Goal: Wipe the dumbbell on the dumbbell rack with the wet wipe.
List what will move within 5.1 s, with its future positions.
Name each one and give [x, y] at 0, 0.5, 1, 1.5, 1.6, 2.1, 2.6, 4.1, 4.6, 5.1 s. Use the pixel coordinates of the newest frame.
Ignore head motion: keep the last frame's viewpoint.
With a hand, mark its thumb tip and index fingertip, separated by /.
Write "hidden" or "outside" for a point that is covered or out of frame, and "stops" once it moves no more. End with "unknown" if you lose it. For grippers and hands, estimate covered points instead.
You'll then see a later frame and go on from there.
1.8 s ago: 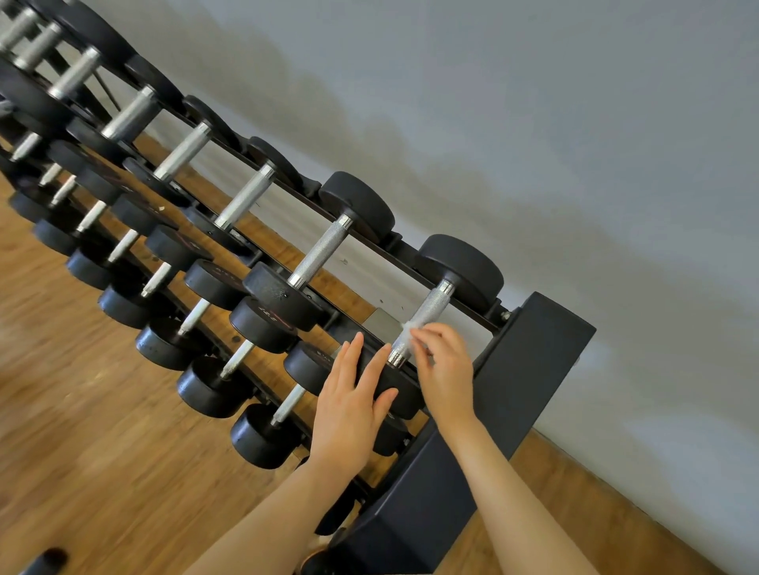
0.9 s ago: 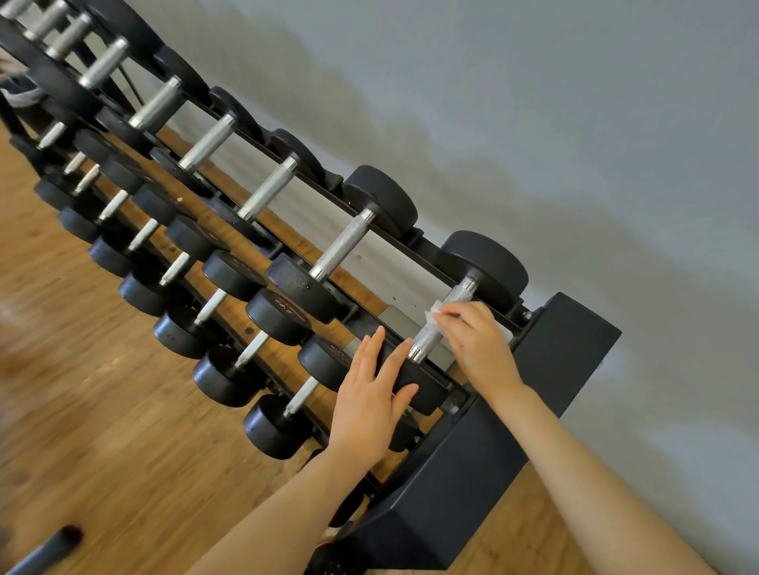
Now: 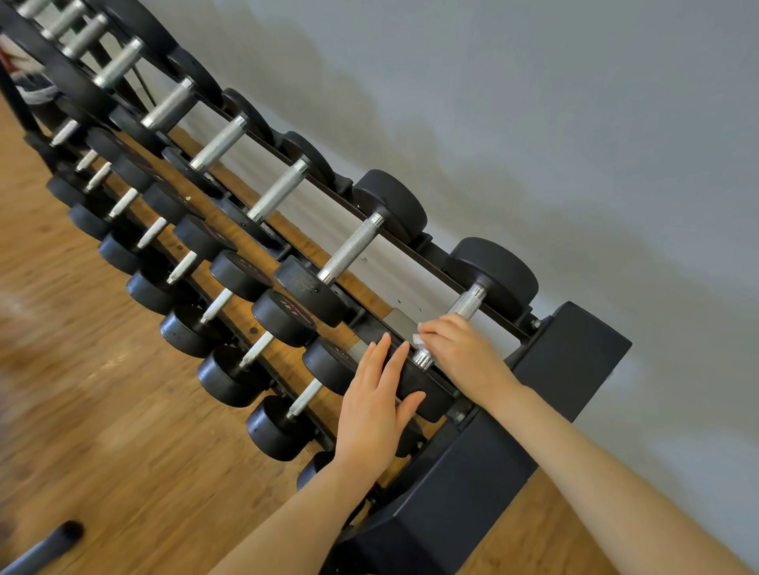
small white wet wipe: [419, 340] [423, 332] [413, 345] [425, 336] [423, 337] [424, 338] [432, 338] [431, 357] [426, 351] [427, 344]
right hand: [433, 365]/[422, 338] [431, 347]/[425, 329] [419, 362]/[412, 344] [427, 343]/[425, 338] [430, 346]/[428, 340] [429, 347]/[427, 340] [438, 349]/[436, 336] [436, 363]/[432, 349] [431, 366]/[429, 343] [431, 351]/[429, 336]

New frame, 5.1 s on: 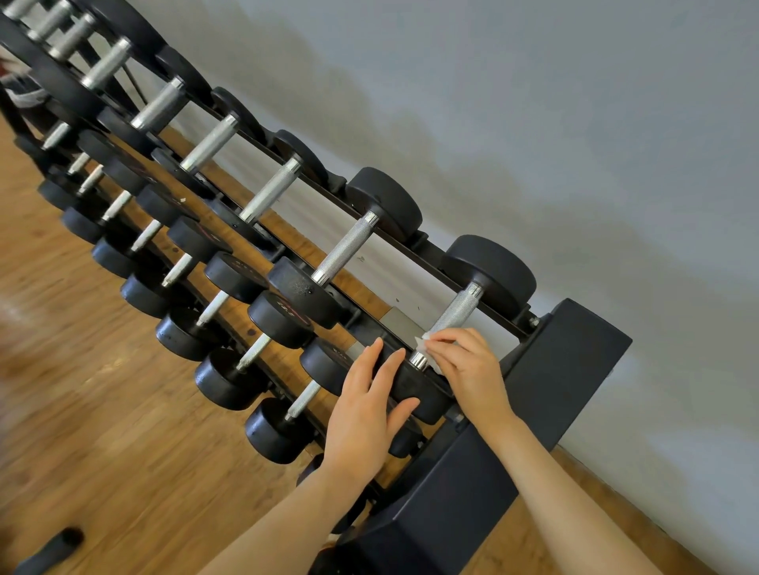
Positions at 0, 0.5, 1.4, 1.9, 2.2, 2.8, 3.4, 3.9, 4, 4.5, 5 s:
small white wet wipe: [423, 345] [428, 349] [442, 354] [434, 367] [387, 385] [272, 494] [305, 466] [362, 443] [364, 442] [365, 437] [369, 442]
left hand: [413, 399]/[398, 349] [413, 399]/[400, 349] [409, 403]/[394, 348] [344, 392]/[338, 339] [294, 389]/[311, 350] [233, 415]/[258, 384] [277, 422]/[293, 400] [321, 397]/[328, 373] [319, 398]/[324, 373] [316, 387]/[325, 367] [326, 381]/[335, 364]
right hand: [428, 352]/[425, 336] [430, 354]/[425, 344] [446, 362]/[442, 353] [435, 381]/[434, 370] [383, 400]/[382, 389] [266, 502]/[273, 495] [306, 473]/[307, 467] [359, 448]/[360, 444] [364, 446]/[363, 443] [366, 439]/[367, 437] [368, 451]/[371, 444]

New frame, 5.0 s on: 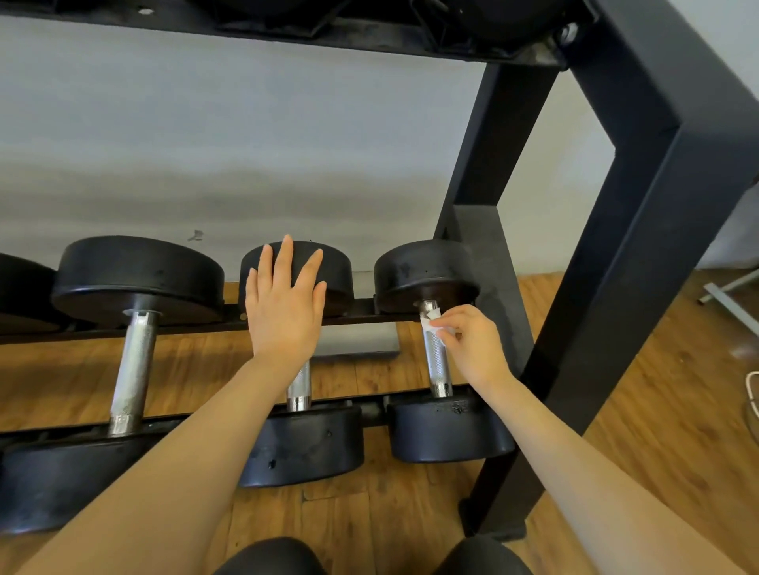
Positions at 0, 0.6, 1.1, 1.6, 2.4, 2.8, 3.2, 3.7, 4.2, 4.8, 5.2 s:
small white wet wipe: [431, 319] [428, 309] [431, 307] [428, 309] [429, 306] [430, 310] [429, 313] [429, 319] [428, 319] [416, 311] [410, 321]
left hand: [319, 281]/[311, 250] [314, 292]/[310, 257] [313, 294]/[309, 257] stops
right hand: [440, 328]/[434, 321] [439, 317]/[431, 309] [440, 316]/[432, 307] [441, 319]/[431, 305] [435, 315]/[431, 299] [436, 326]/[430, 306] [433, 336]/[429, 308] [431, 342]/[429, 309] [435, 323]/[437, 317] [423, 325]/[418, 307] [416, 322]/[411, 315]

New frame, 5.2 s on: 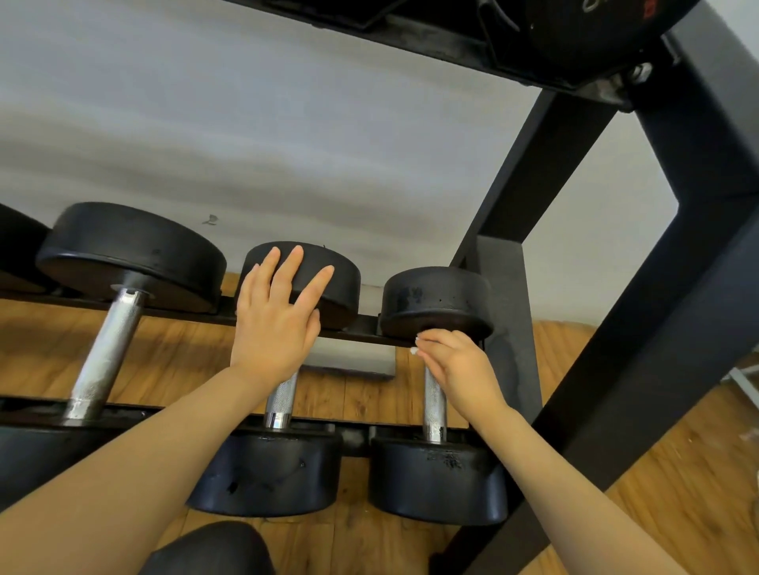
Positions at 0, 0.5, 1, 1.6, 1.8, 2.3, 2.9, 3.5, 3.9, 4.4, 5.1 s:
small white wet wipe: [414, 351] [415, 353] [415, 350] [414, 366] [415, 352] [421, 348] [421, 353] [422, 348] [417, 359] [417, 357] [425, 370]
left hand: [312, 307]/[319, 261] [311, 306]/[320, 261] [310, 306]/[320, 262] [311, 308]/[320, 261] [318, 310]/[320, 262] [325, 305]/[322, 265] [326, 281]/[320, 251] stops
right hand: [420, 353]/[415, 344] [424, 362]/[415, 344] [421, 349]/[414, 335] [420, 363]/[412, 358] [421, 350]/[415, 337] [425, 358]/[424, 349] [432, 371]/[430, 351] [431, 363]/[430, 353] [425, 371]/[422, 367] [422, 357]/[420, 347] [434, 374]/[429, 364]

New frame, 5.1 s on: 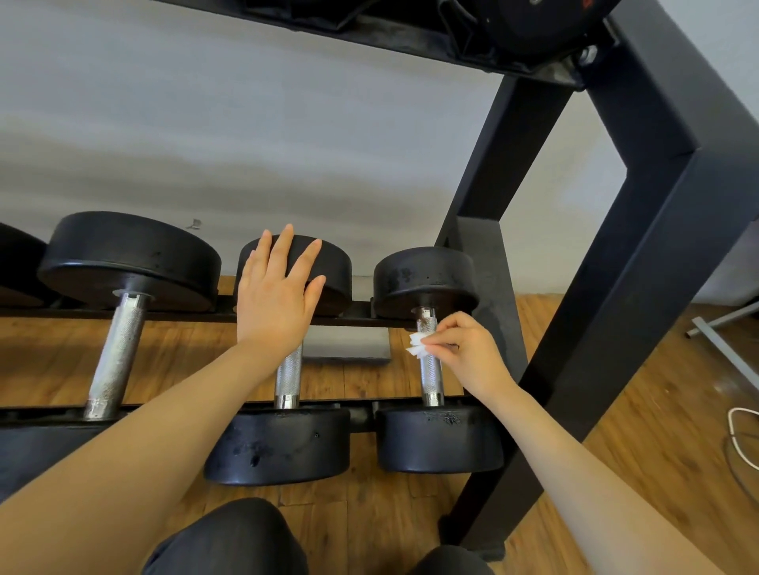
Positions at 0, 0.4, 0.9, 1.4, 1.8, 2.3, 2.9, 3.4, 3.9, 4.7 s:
small white wet wipe: [419, 344] [420, 342] [426, 325] [432, 330] [432, 332] [435, 349] [429, 359] [421, 355] [416, 355] [419, 382]
right hand: [427, 346]/[422, 338] [429, 343]/[425, 335] [435, 330]/[431, 324] [437, 336]/[434, 329] [438, 337]/[434, 329] [443, 353]/[437, 346] [435, 362]/[432, 358] [430, 354]/[426, 354] [421, 355]/[415, 346] [423, 388]/[417, 383]

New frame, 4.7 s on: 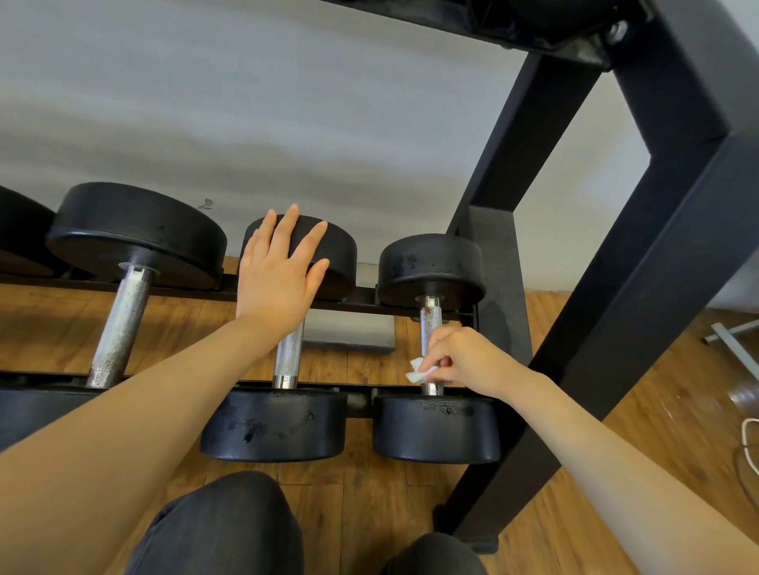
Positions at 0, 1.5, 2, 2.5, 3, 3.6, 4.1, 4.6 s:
small white wet wipe: [419, 371] [434, 379] [439, 386] [439, 376] [442, 381] [425, 349] [415, 356] [414, 382]
right hand: [423, 377]/[417, 371] [440, 382]/[438, 376] [442, 388]/[440, 385] [447, 379]/[444, 376] [447, 383]/[443, 381] [430, 347]/[425, 345] [414, 360]/[414, 363] [414, 381]/[429, 381]

